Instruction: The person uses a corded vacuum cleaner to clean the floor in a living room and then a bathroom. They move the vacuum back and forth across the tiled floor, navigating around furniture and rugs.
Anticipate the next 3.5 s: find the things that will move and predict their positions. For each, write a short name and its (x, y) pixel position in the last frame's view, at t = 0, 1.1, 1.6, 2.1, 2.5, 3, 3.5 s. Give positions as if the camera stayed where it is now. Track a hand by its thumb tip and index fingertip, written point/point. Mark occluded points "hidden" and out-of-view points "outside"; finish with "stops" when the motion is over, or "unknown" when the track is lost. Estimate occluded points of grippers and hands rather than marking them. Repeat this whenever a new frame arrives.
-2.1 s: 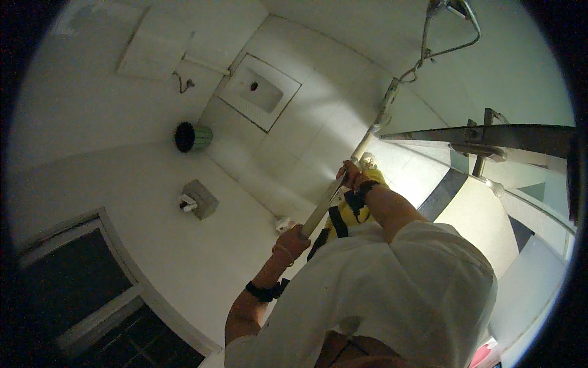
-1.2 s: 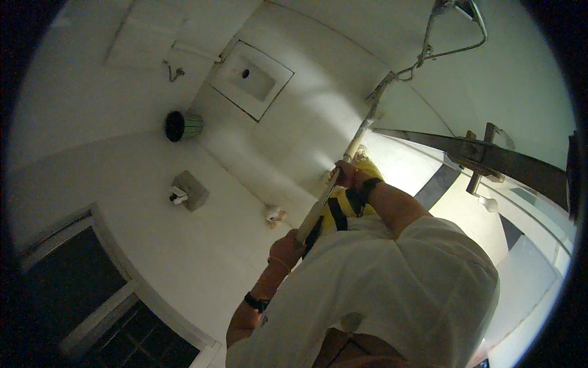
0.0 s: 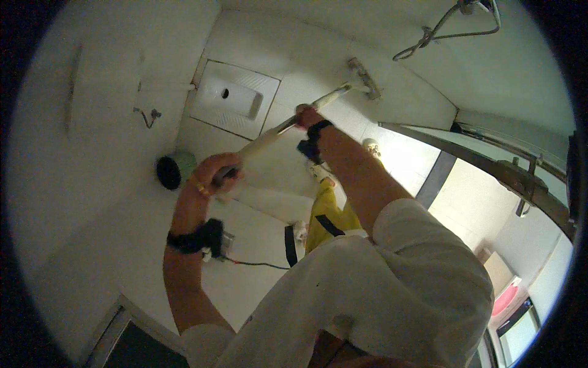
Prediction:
long-handled sponge mop: (317, 105) (366, 125) (250, 82) (370, 124) (394, 109) (259, 114) (333, 118)
left hand: (225, 167)/(236, 164) (326, 151)/(325, 157) (165, 89)/(187, 80) (357, 203)/(357, 175) (374, 127)/(377, 119) (184, 164)/(193, 156) (280, 246)/(292, 233)
right hand: (291, 125)/(296, 121) (362, 129)/(366, 123) (256, 71)/(250, 79) (361, 110)/(360, 112) (391, 113)/(393, 106) (264, 111)/(266, 113) (326, 123)/(327, 126)

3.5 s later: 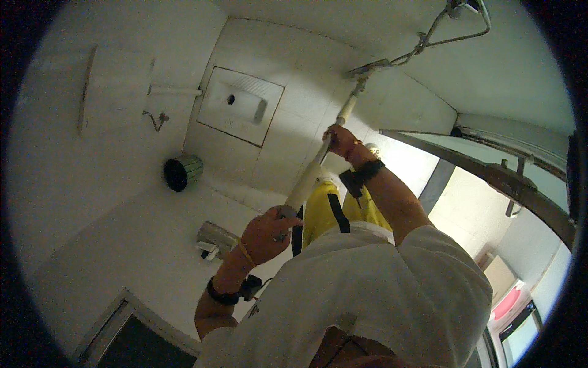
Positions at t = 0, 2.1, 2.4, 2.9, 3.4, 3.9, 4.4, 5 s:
long-handled sponge mop: (339, 122) (317, 226) (303, 230) (305, 244) (395, 178) (411, 166) (402, 175) (412, 173)
left hand: (291, 235)/(302, 223) (348, 287)/(346, 287) (339, 286)/(337, 285) (339, 307)/(334, 304) (391, 250)/(392, 243) (389, 271)/(380, 257) (386, 282)/(377, 265) (391, 270)/(384, 255)
right hand: (330, 128)/(331, 131) (323, 156)/(319, 148) (302, 181)/(304, 181) (305, 142)/(306, 131) (380, 180)/(379, 183) (393, 168)/(389, 169) (380, 177)/(382, 183) (393, 183)/(393, 182)

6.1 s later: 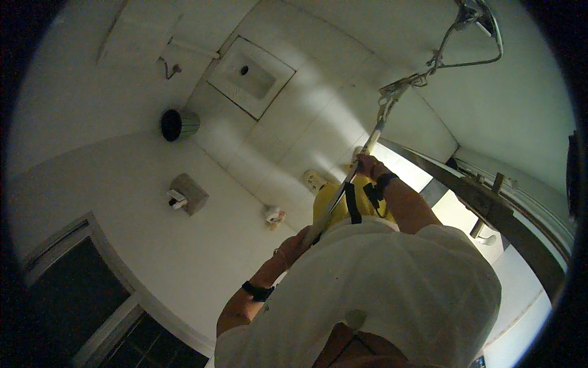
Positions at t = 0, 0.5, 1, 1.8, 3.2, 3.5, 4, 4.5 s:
long-handled sponge mop: (368, 147) (372, 146) (378, 152) (368, 110) (361, 148) (362, 160) (357, 162) (341, 180)
left hand: (310, 248)/(308, 229) (314, 246)/(309, 224) (318, 245)/(318, 228) (327, 92)/(350, 105) (303, 245)/(299, 223) (316, 236)/(312, 228) (326, 206)/(326, 203) (318, 238)/(313, 233)
right hand: (356, 156)/(354, 161) (359, 157)/(358, 158) (366, 160)/(367, 166) (367, 113)/(369, 111) (354, 159)/(351, 163) (357, 172)/(356, 176) (361, 161)/(355, 164) (355, 163)/(349, 164)

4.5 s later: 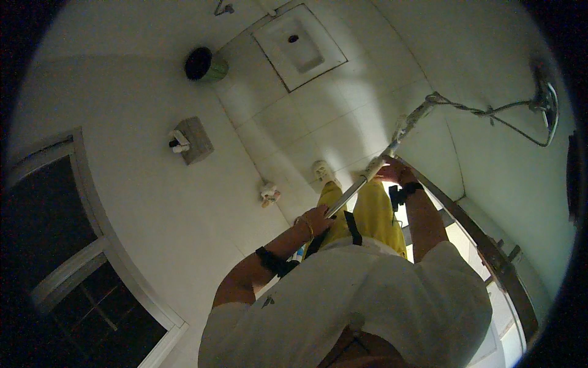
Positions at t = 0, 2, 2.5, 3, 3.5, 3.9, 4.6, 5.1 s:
long-handled sponge mop: (370, 171) (318, 172) (294, 176) (381, 176) (419, 175) (409, 181) (411, 179) (417, 188)
left hand: (334, 220)/(328, 215) (316, 276)/(328, 271) (289, 288)/(294, 286) (336, 270)/(336, 258) (318, 274)/(324, 249) (306, 276)/(311, 255) (349, 248)/(352, 226) (361, 256)/(366, 239)
right hand: (385, 161)/(377, 159) (351, 123)/(349, 125) (354, 87)/(360, 82) (364, 173)/(356, 166) (394, 177)/(396, 169) (386, 185)/(388, 176) (394, 185)/(392, 179) (395, 189)/(399, 192)

